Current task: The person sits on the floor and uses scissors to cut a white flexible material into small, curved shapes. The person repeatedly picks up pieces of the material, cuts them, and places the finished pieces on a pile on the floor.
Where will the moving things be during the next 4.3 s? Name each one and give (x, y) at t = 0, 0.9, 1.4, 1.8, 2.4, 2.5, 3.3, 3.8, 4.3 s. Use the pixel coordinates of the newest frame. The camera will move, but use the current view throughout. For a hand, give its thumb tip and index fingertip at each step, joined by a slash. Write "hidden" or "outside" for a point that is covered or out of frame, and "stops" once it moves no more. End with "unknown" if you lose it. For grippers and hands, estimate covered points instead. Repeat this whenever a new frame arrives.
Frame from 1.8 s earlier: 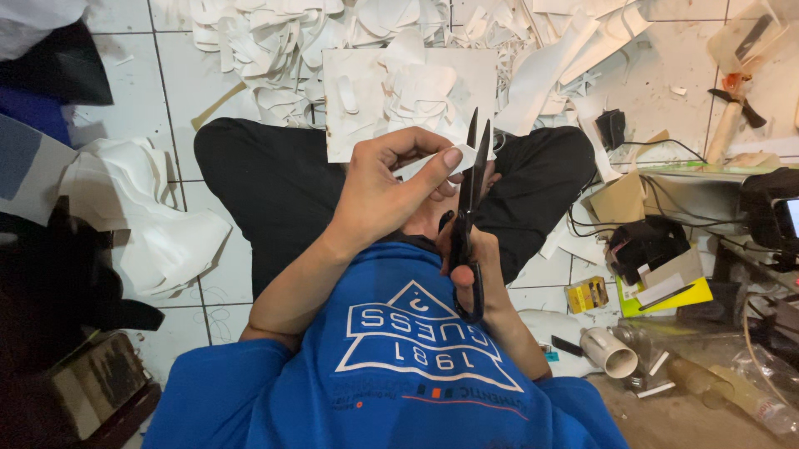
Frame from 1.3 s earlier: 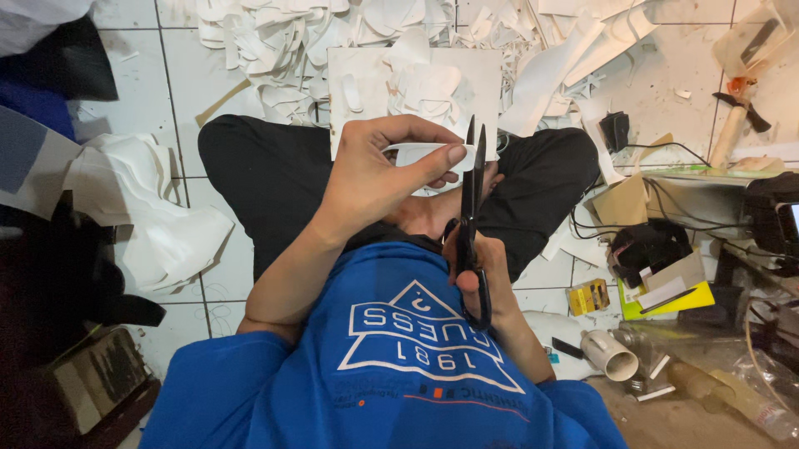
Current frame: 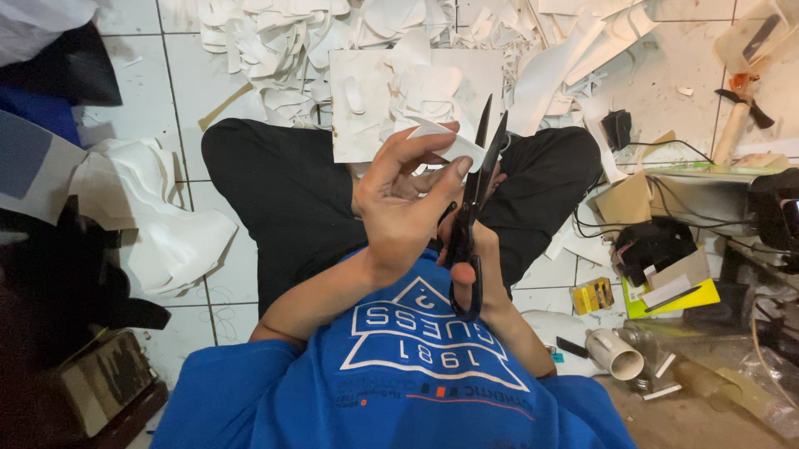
small white material piece: (449, 141) (452, 130) (455, 127) (455, 125) (469, 149) (467, 149) (459, 170) (450, 161) (439, 163)
left hand: (468, 163)/(447, 137) (453, 159)/(435, 125) (452, 158)/(440, 119) (452, 157)/(443, 117) (463, 178)/(460, 137) (461, 173)/(457, 134) (462, 159)/(459, 159) (453, 149)/(452, 152) (456, 154)/(457, 157)
right hand: (465, 288)/(441, 245) (461, 290)/(441, 252) (452, 287)/(440, 256) (446, 282)/(441, 259) (458, 277)/(444, 250) (455, 276)/(445, 250) (462, 283)/(442, 247) (462, 288)/(443, 256) (461, 292)/(439, 262)

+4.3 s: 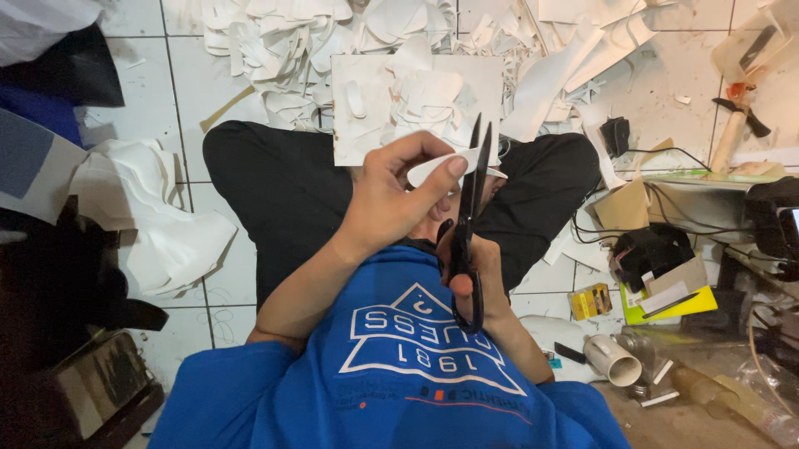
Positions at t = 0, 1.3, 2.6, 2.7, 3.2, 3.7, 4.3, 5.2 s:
black scissors: (466, 222) (468, 223) (522, 189) (527, 186) (529, 171) (539, 136) (448, 219) (455, 217)
small white material piece: (442, 167) (441, 139) (354, 96) stops
white material piece with traced outline: hidden hidden (417, 144) (417, 142) (411, 138) (438, 130) (439, 93) (457, 114)
left hand: (459, 158)/(459, 161) (446, 146)/(444, 151) (418, 147)/(411, 125) (412, 148)/(411, 130) (425, 113)/(434, 102) (430, 155)/(424, 121) (429, 135)/(415, 88) (447, 159)/(441, 117)
right hand: (461, 295)/(440, 265) (470, 288)/(451, 264) (506, 216)/(525, 209) (506, 213)/(528, 205) (502, 204)/(507, 186) (468, 150)/(497, 146) (444, 269)/(425, 231) (451, 279)/(437, 246)

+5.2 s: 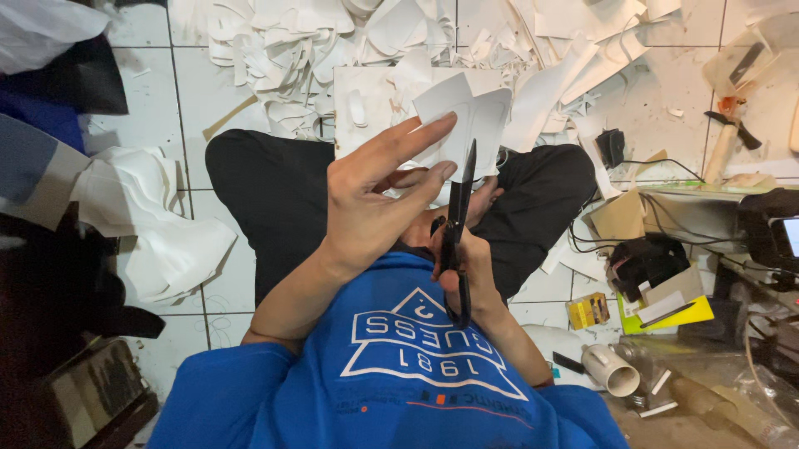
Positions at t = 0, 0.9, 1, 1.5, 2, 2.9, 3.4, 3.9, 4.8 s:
black scissors: (456, 224) (458, 222) (463, 226) (467, 225) (475, 223) (476, 226) (473, 229) (462, 225) (460, 228)
white material piece with traced outline: (459, 125) (458, 125) (470, 141) (469, 153) (476, 170) (454, 159) (452, 145) stops
left hand: (449, 168)/(444, 127) (452, 169)/(444, 122) (459, 182)/(458, 141) (460, 193)/(459, 148) (461, 212)/(468, 171) (426, 183)/(439, 137) (418, 153)/(413, 102) (459, 176)/(449, 151) (450, 180)/(423, 164)
right hand: (452, 285)/(438, 253) (449, 284)/(441, 263) (459, 284)/(445, 255) (453, 282)/(444, 253) (462, 280)/(438, 252) (469, 296)/(449, 260) (477, 294)/(454, 270) (457, 288)/(428, 249) (460, 296)/(440, 267)

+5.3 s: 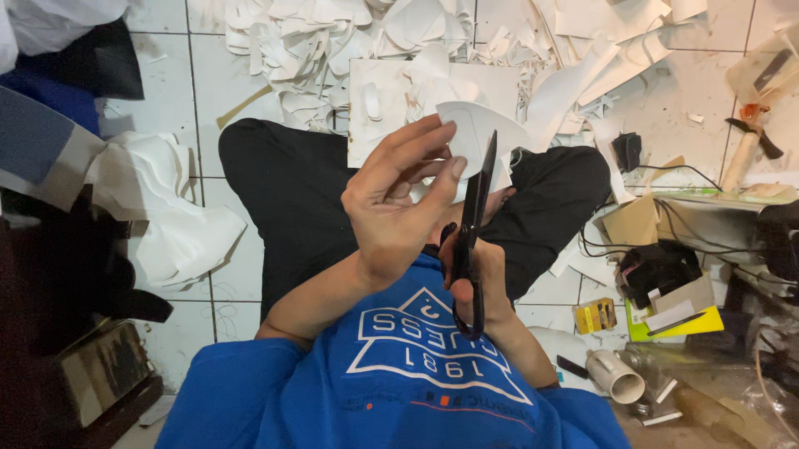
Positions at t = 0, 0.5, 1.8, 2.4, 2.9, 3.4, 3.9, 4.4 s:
black scissors: (469, 232) (467, 236) (474, 222) (481, 218) (475, 224) (471, 226) (474, 225) (476, 222)
white material piece with traced outline: (474, 140) (476, 138) (478, 154) (474, 172) (459, 170) (455, 172) (450, 177) (446, 164)
left hand: (460, 168)/(447, 135) (459, 165)/(450, 129) (465, 181)/(468, 144) (457, 189)/(472, 161) (439, 174)/(463, 149) (471, 170)/(470, 170) (469, 175)/(467, 178) (465, 158)/(464, 163)
right hand: (466, 295)/(451, 275) (459, 295)/(450, 278) (466, 280)/(455, 265) (468, 291)/(447, 251) (470, 300)/(448, 261) (465, 296)/(438, 257) (477, 303)/(441, 257) (481, 300)/(447, 261)

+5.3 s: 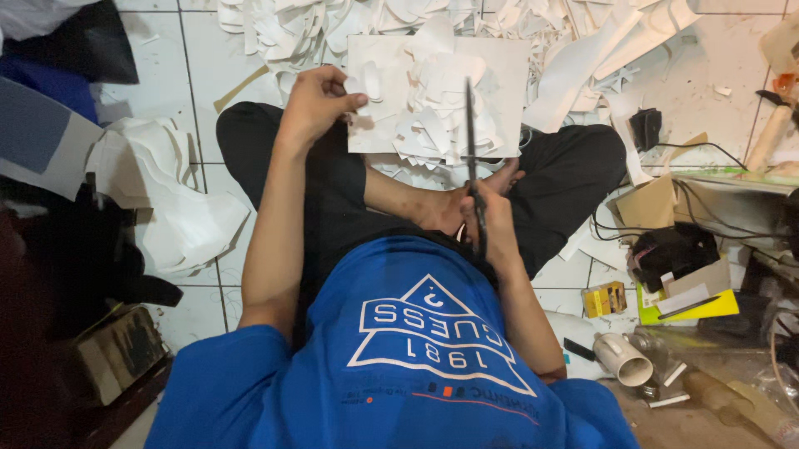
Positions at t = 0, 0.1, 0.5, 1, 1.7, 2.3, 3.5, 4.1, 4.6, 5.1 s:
black scissors: (474, 175) (482, 175) (506, 180) (530, 178) (487, 224) (514, 238) (461, 219) (472, 218) stops
oblong white material piece: hidden hidden hidden (438, 134) (495, 90) (548, 134) (445, 104) (478, 127) (483, 134) (473, 138)
left hand: (366, 99)/(349, 91) (360, 107)/(342, 93) (383, 88)/(345, 69) (435, 130)/(430, 121) (495, 124)/(478, 104) (540, 166)/(526, 146) (445, 144)/(435, 111) (473, 168)/(468, 131) (474, 175)/(473, 137) (468, 171)/(467, 124)
right hand: (463, 201)/(467, 211) (474, 197)/(469, 207) (492, 199)/(502, 192) (514, 206)/(544, 187) (472, 258)/(466, 229) (491, 280)/(486, 258) (449, 262)/(436, 208) (468, 281)/(448, 235) (464, 281)/(455, 248) (455, 277)/(454, 254)

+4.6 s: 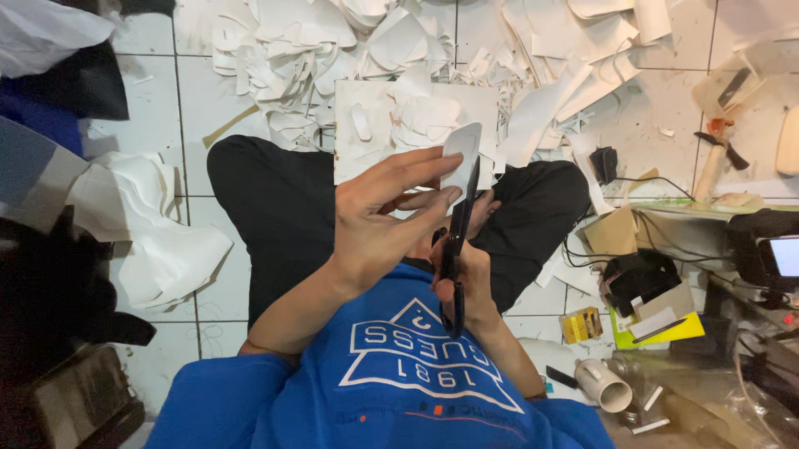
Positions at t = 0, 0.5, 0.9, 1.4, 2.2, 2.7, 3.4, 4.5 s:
oblong white material piece: (461, 160) (452, 163) (464, 188) (455, 195) (450, 201) (426, 192) (435, 176) (443, 165)
left hand: (454, 195)/(452, 162) (449, 191)/(447, 150) (457, 218)/(455, 177) (451, 186)/(446, 176) (454, 190)/(450, 187) (453, 181)/(453, 176) (450, 185)/(429, 201) (454, 196)/(440, 168)
right hand: (448, 295)/(438, 268) (439, 291)/(437, 274) (450, 297)/(439, 270) (446, 294)/(442, 276) (458, 310)/(435, 270) (462, 316)/(437, 278) (453, 304)/(435, 280) (458, 303)/(438, 275)

